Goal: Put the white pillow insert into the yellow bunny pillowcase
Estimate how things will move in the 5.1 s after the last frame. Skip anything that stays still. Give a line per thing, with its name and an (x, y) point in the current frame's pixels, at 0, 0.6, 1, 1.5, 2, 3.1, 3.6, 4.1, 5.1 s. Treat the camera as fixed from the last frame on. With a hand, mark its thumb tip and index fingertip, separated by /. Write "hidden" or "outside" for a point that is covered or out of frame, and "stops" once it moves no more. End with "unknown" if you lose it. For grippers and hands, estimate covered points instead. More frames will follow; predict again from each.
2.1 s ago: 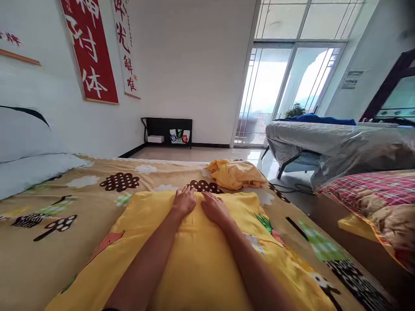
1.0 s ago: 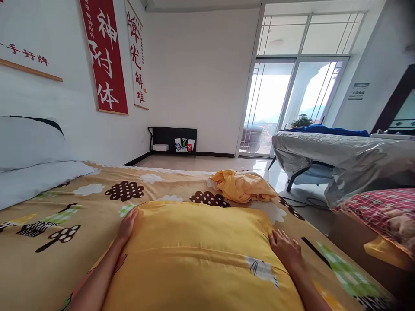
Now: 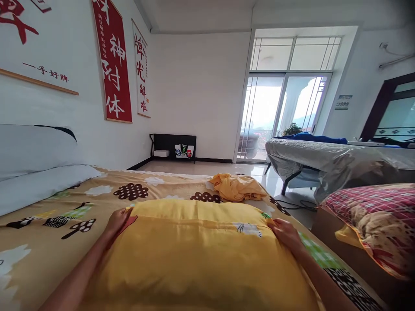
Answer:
pillow in yellow bunny pillowcase: (201, 246) (201, 229) (201, 229) (201, 229) (201, 229) (201, 229) (204, 222) (206, 215) (198, 240)
left hand: (134, 207)/(134, 216) (182, 193)/(183, 191) (200, 217)/(202, 209) stops
right hand: (267, 220)/(267, 222) (219, 201)/(221, 194) (205, 217)/(207, 208) stops

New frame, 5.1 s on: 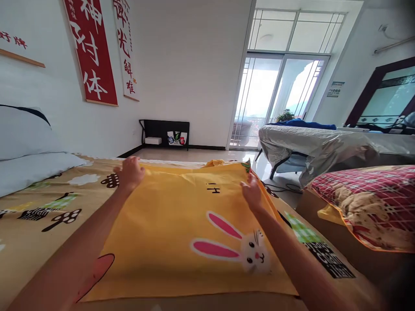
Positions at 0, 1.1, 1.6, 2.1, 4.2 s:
right hand: (249, 178)/(254, 171) (289, 267)/(287, 258) (308, 263)/(304, 254) (279, 246)/(279, 231) (261, 235)/(259, 225)

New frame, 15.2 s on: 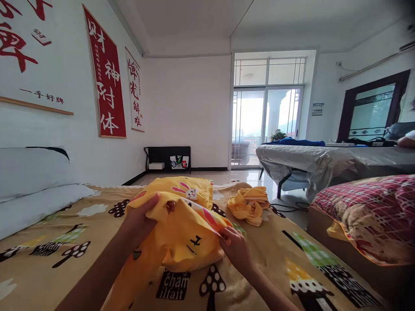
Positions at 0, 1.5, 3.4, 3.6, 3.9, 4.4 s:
empty yellow bunny pillowcase: (174, 235) (169, 223) (167, 241) (187, 230) (195, 234) (196, 251)
left hand: (163, 198)/(166, 203) (126, 177)/(113, 176) unknown
right hand: (220, 235)/(219, 239) (223, 189)/(221, 194) (210, 212)/(203, 205) (219, 185)/(213, 182) (215, 181)/(210, 178) (211, 195)/(211, 191)

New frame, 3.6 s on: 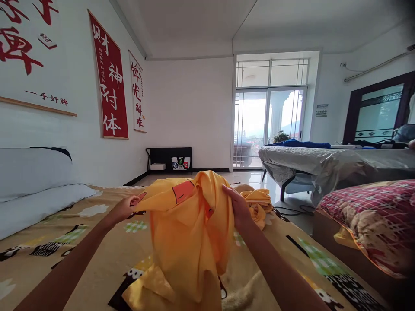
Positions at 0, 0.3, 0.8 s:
empty yellow bunny pillowcase: (187, 235) (194, 240) (195, 258)
right hand: (220, 188)/(214, 185) (216, 184)/(211, 181) (212, 198)/(212, 194)

